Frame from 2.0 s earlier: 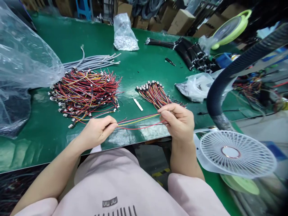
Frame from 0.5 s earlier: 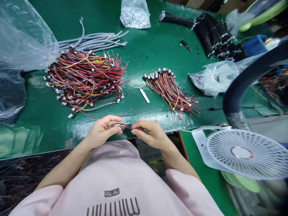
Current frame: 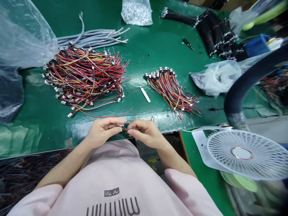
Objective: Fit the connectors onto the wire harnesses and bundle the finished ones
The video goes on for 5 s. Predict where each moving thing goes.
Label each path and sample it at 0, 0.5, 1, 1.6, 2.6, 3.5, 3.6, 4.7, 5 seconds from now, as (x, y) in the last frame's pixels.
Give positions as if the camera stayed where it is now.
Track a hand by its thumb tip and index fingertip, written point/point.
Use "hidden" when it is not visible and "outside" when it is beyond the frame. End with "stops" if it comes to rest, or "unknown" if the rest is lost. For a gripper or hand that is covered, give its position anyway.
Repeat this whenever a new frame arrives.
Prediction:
multicolored wire harness with metal connector: (128, 130) (128, 126) (129, 125) (127, 125) (127, 125) (131, 123) stops
left hand: (123, 128)/(124, 123) (122, 125)/(124, 120) (122, 124)/(123, 119) (121, 124)/(122, 118) (123, 127)/(123, 122) (121, 122)/(122, 118) (120, 120)/(120, 117) (122, 123)/(122, 119) (122, 122)/(122, 118)
right hand: (128, 131)/(129, 133) (132, 127)/(127, 128) (132, 125)/(131, 127) (129, 126)/(127, 126) (127, 124)/(125, 126) (135, 121)/(134, 122) (139, 118)/(137, 120) (134, 121)/(131, 119) (134, 122)/(135, 125)

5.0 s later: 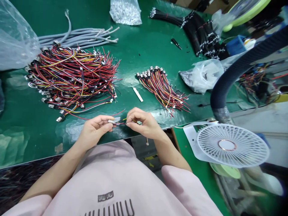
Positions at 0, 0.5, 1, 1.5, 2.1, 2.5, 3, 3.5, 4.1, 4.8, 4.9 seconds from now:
multicolored wire harness with metal connector: (124, 122) (118, 124) (118, 124) (118, 124) (120, 123) (121, 124) (120, 126) (116, 125) (120, 123) (119, 125) (117, 125)
right hand: (127, 123)/(128, 125) (117, 123)/(117, 126) (121, 123)/(120, 127) (123, 123)/(121, 126) (124, 120)/(122, 123) (125, 123)/(124, 126) (123, 123)/(121, 126) (118, 123)/(116, 125) (123, 123)/(121, 124) (117, 122)/(116, 125) (117, 123)/(115, 124)

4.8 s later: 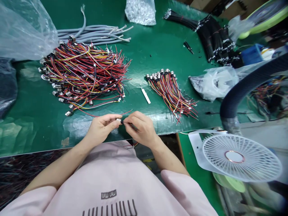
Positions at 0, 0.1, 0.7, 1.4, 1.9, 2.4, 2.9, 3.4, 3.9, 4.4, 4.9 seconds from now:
multicolored wire harness with metal connector: (126, 125) (125, 125) (130, 130) (131, 131) (133, 132) (187, 106) (177, 88) hidden hidden hidden hidden
multicolored wire harness with metal connector: (94, 107) (94, 107) (94, 107) (94, 107) (94, 107) (94, 107) (94, 107) (92, 107) (87, 103) (101, 115) (103, 111)
left hand: (121, 122)/(122, 117) (121, 122)/(122, 117) (121, 121)/(124, 117) (119, 120)/(122, 115) (117, 119)/(119, 113) (118, 121)/(117, 106) (117, 121)/(120, 112) (124, 144)/(130, 139) (81, 126)/(90, 119) (77, 102)/(83, 109) (75, 101)/(85, 106)
right hand: (126, 122)/(124, 124) (126, 122)/(124, 123) (128, 126)/(127, 130) (132, 123)/(124, 129) (139, 138)/(130, 138) (198, 111)/(186, 117) (180, 89)/(180, 92) (117, 106)/(114, 104) (78, 109)/(85, 111) (135, 123)/(119, 120) (130, 124)/(124, 121)

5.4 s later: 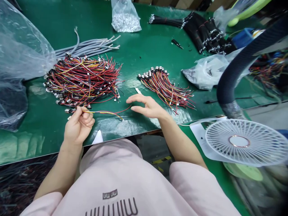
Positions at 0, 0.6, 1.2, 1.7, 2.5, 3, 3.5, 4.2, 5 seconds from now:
multicolored wire harness with metal connector: (99, 112) (97, 107) (94, 111) (94, 111) (95, 110) (91, 114) (90, 114) (95, 115) (103, 118)
left hand: (79, 106)/(85, 110) (106, 117)/(109, 113) (119, 121)/(117, 121) (114, 118)/(111, 122) (111, 115)/(109, 117) (119, 125)/(115, 124) (117, 124)/(113, 123) (109, 117)/(113, 119) (99, 111)/(102, 113)
right hand: (131, 111)/(126, 105) (119, 118)/(121, 124) (116, 122)/(119, 129) (115, 122)/(117, 129) (117, 122)/(117, 129) (116, 124)/(119, 131) (114, 124)/(120, 132) (117, 130)/(123, 138) (121, 133)/(119, 132)

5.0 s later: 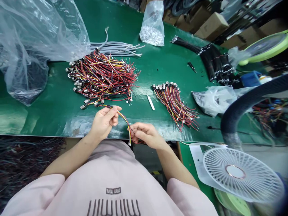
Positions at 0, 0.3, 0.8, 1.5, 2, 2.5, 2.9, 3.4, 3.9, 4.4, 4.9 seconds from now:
multicolored wire harness with metal connector: (121, 114) (122, 113) (139, 123) (138, 124) (133, 126) (131, 127) (132, 126) (133, 127) (133, 130) (135, 131) (135, 128)
left hand: (120, 107)/(119, 109) (120, 106)/(119, 110) (133, 116)/(133, 118) (127, 122)/(128, 117) (125, 125)/(127, 120) (124, 123)/(125, 119) (123, 123)/(124, 119) (124, 123)/(125, 120) (124, 124)/(127, 122) (124, 124)/(127, 122) (124, 121)/(125, 119)
right hand: (133, 134)/(128, 132) (129, 129)/(127, 135) (152, 126)/(150, 120) (141, 126)/(137, 122) (134, 126)/(132, 126) (132, 125)/(129, 125) (134, 124)/(131, 125) (136, 125)/(129, 125) (134, 127)/(129, 128) (140, 123)/(135, 127) (140, 126)/(134, 128)

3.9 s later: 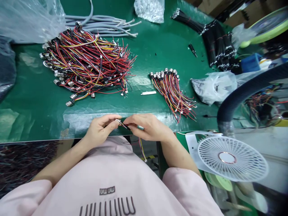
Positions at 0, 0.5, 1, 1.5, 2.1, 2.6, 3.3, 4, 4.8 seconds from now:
multicolored wire harness with metal connector: (129, 128) (132, 128) (132, 125) (129, 122) (129, 121) (129, 121) (129, 120) (130, 123) (126, 123)
right hand: (130, 125)/(124, 127) (137, 120)/(131, 124) (136, 123)/(130, 125) (133, 121)/(130, 124) (130, 119)/(127, 121) (131, 122)/(131, 123) (131, 122)/(130, 123) (140, 116)/(133, 119) (128, 121)/(128, 124)

